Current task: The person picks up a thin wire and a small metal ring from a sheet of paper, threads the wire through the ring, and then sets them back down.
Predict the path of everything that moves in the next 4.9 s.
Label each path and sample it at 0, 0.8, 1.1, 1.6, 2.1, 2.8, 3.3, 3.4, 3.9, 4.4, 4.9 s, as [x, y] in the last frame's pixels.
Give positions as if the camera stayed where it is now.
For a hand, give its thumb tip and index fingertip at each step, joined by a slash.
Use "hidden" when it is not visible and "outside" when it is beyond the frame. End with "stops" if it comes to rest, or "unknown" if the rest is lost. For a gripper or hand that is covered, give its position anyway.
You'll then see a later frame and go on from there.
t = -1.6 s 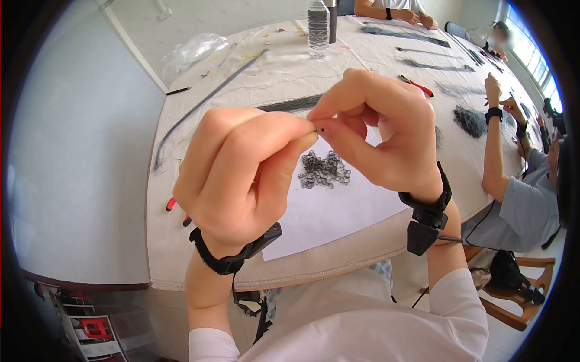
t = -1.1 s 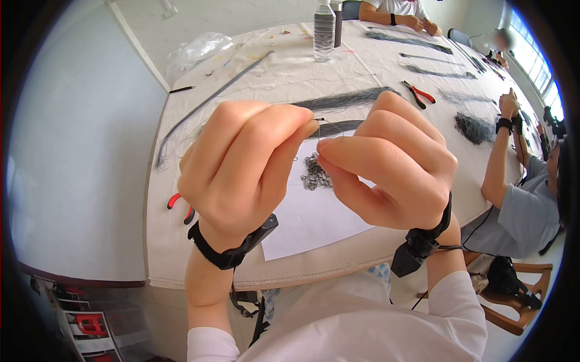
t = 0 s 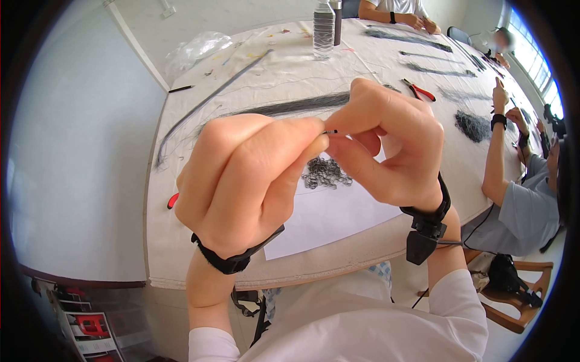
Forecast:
small dark metal hook: [331, 132] [331, 124] [340, 123] [331, 126] [345, 146] [330, 131] [348, 143] [341, 137] [341, 139] [348, 143] [335, 131]
thin gray wire strand: hidden hidden hidden [329, 137] [354, 150] [346, 138] [367, 158] [375, 142] [338, 145] [344, 140] [349, 136]
left hand: [308, 127]/[303, 127] [305, 132]/[318, 130] [313, 131]/[326, 134] [295, 124]/[307, 129] [312, 133]/[319, 139] [299, 124]/[307, 129] [324, 137]/[324, 140] [318, 131]/[316, 134] [305, 137]/[318, 133] [320, 135]/[322, 137] [302, 132]/[314, 127]
right hand: [334, 140]/[329, 130] [351, 125]/[354, 131] [362, 117]/[361, 115] [343, 136]/[346, 135] [353, 113]/[352, 102] [344, 152]/[341, 158] [349, 132]/[347, 127] [346, 142]/[344, 137] [362, 156]/[357, 150] [350, 139]/[343, 132] [355, 161]/[346, 158]

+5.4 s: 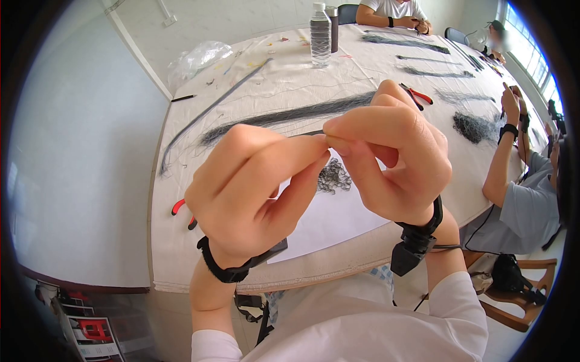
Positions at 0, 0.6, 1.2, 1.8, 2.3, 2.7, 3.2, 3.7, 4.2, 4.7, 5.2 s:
small dark metal hook: [320, 141] [318, 144] [310, 140] [284, 134] [316, 137] [319, 139] [331, 144] [333, 145] [333, 146] [329, 177] [334, 184]
thin gray wire strand: [341, 146] [347, 150] [334, 125] [348, 109] [336, 153] [337, 122] [355, 116] [370, 109] [358, 140] [351, 150] [351, 158]
left hand: [308, 151]/[316, 146] [292, 147]/[297, 145] [294, 150]/[295, 141] [264, 147]/[265, 136] [299, 144]/[302, 140] [302, 146]/[305, 141] [315, 152]/[314, 144] [318, 152]/[316, 142] [311, 151]/[307, 149] [328, 180]/[304, 188] [325, 186]/[312, 197]
right hand: [339, 131]/[340, 126] [364, 125]/[342, 117] [378, 107]/[375, 98] [461, 65]/[465, 63] [352, 143]/[337, 126] [364, 112]/[363, 106] [392, 85]/[390, 81] [412, 73]/[411, 66] [473, 99]/[463, 105] [432, 73]/[420, 84] [444, 83]/[422, 75]

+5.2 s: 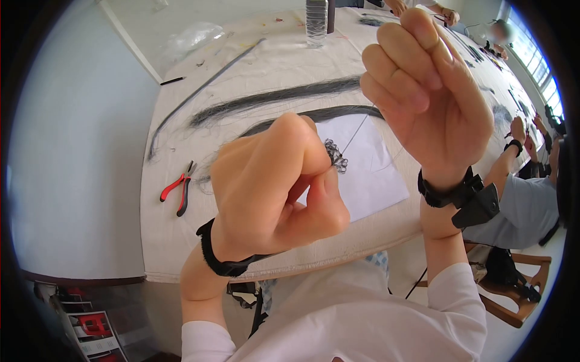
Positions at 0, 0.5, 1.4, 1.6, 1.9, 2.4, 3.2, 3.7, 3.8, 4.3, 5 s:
small dark metal hook: [333, 164] [334, 137] [351, 41] hidden hidden hidden hidden hidden hidden hidden hidden
thin gray wire strand: [355, 133] [362, 125] [343, 66] [337, 67] [312, 80] [293, 89] hidden hidden hidden hidden hidden
thin gray wire strand: hidden hidden hidden hidden hidden hidden hidden [336, 122] [335, 119] [304, 135] [359, 152]
left hand: [322, 167]/[307, 179] [313, 145]/[309, 153] [334, 116]/[344, 124] [267, 83]/[279, 97] [215, 91]/[222, 91] [183, 110]/[185, 106] [201, 90]/[203, 83] [324, 128]/[328, 117] [317, 134]/[321, 133] [234, 194]/[233, 199] [276, 158]/[272, 158]
right hand: [462, 54]/[438, 43] [332, 68]/[313, 57] [355, 45]/[353, 38] [392, 51]/[392, 48] [399, 74]/[400, 72] [397, 74]/[395, 72] [369, 98]/[369, 97] [347, 95]/[338, 90] [356, 90]/[345, 84] [393, 78]/[391, 82] [398, 81]/[394, 83]

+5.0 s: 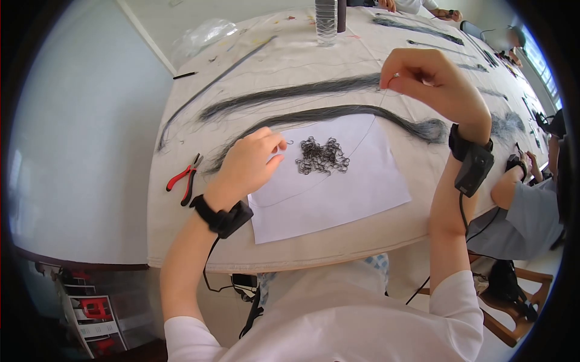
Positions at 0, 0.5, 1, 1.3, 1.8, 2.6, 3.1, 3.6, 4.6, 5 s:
small dark metal hook: [290, 142] [302, 130] [317, 116] [322, 104] [319, 106] [311, 89] [301, 94] [279, 80] [299, 85] [303, 86]
thin gray wire strand: [355, 151] [352, 153] [339, 138] [335, 129] [307, 179] [317, 127] [280, 153] stops
left hand: [276, 154]/[273, 154] [286, 141]/[284, 139] [316, 118]/[311, 124] [306, 100]/[308, 101] [303, 107]/[307, 97] [296, 88]/[305, 89] [282, 90]/[291, 98] [260, 79]/[268, 85] [277, 81]/[284, 89] [276, 83]/[286, 92]
right hand: [397, 79]/[393, 82] [370, 99]/[365, 95] [335, 115]/[329, 108] [327, 104]/[326, 100] [319, 107]/[319, 114] [316, 92]/[314, 88] [328, 92]/[322, 78] [330, 102]/[320, 93] [306, 104]/[299, 82] [301, 103]/[296, 94]

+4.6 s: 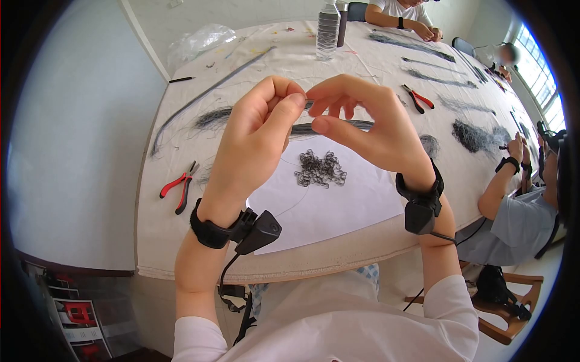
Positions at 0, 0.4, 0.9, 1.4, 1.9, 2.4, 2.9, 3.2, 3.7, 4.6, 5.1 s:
small dark metal hook: [308, 100] [312, 101] [311, 99] [320, 104] [316, 106] [271, 77] [217, 62] [228, 67] [250, 78] [333, 122] [336, 140]
thin gray wire strand: [292, 164] [291, 165] [292, 173] [295, 191] [293, 174] [303, 61] [314, 78] [302, 74] [343, 66] [360, 149] [355, 149]
left hand: [299, 96]/[304, 105] [299, 98]/[306, 107] [302, 98]/[304, 105] [313, 109]/[310, 113] [306, 103]/[305, 115] [261, 79]/[264, 92] [206, 64]/[216, 70] [171, 65]/[180, 69] [239, 75]/[243, 84] [320, 132]/[319, 127] [323, 139]/[326, 141]
right hand: [322, 121]/[316, 98] [316, 119]/[310, 109] [328, 107]/[322, 100] [337, 108]/[332, 104] [332, 114]/[325, 98] [349, 127]/[350, 138] [429, 56]/[428, 81] [431, 58]/[425, 71] [476, 61]/[471, 63] [352, 104]/[352, 97] [343, 109]/[341, 97]

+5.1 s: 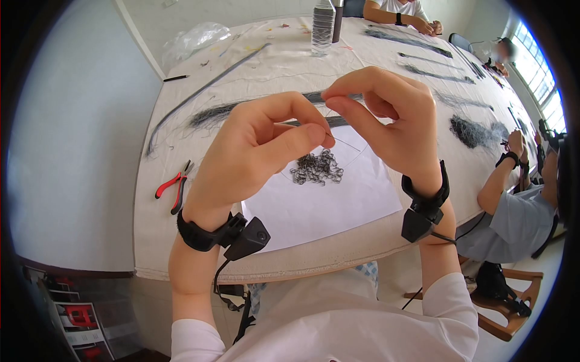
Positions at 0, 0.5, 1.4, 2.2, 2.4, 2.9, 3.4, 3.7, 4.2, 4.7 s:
small dark metal hook: [330, 136] [328, 123] [326, 116] stops
thin gray wire strand: [350, 146] [351, 134] [341, 151] [345, 152] [345, 152] [349, 151] [351, 153] [349, 152] [349, 157] [345, 156]
left hand: [316, 135]/[319, 137] [314, 129]/[312, 127] [309, 124]/[307, 122] [309, 119]/[308, 116] [311, 122]/[311, 117] [305, 121]/[312, 116] [307, 125]/[312, 112] [307, 122]/[312, 114] [309, 124]/[310, 120] [311, 132]/[310, 118]
right hand: [337, 104]/[335, 92] [351, 105]/[347, 88] [343, 130]/[336, 99] [340, 127]/[340, 98] [342, 127]/[341, 98] [341, 128]/[339, 96] [343, 127]/[343, 98] [343, 127]/[341, 98] [342, 133]/[340, 101] [345, 128]/[340, 104]

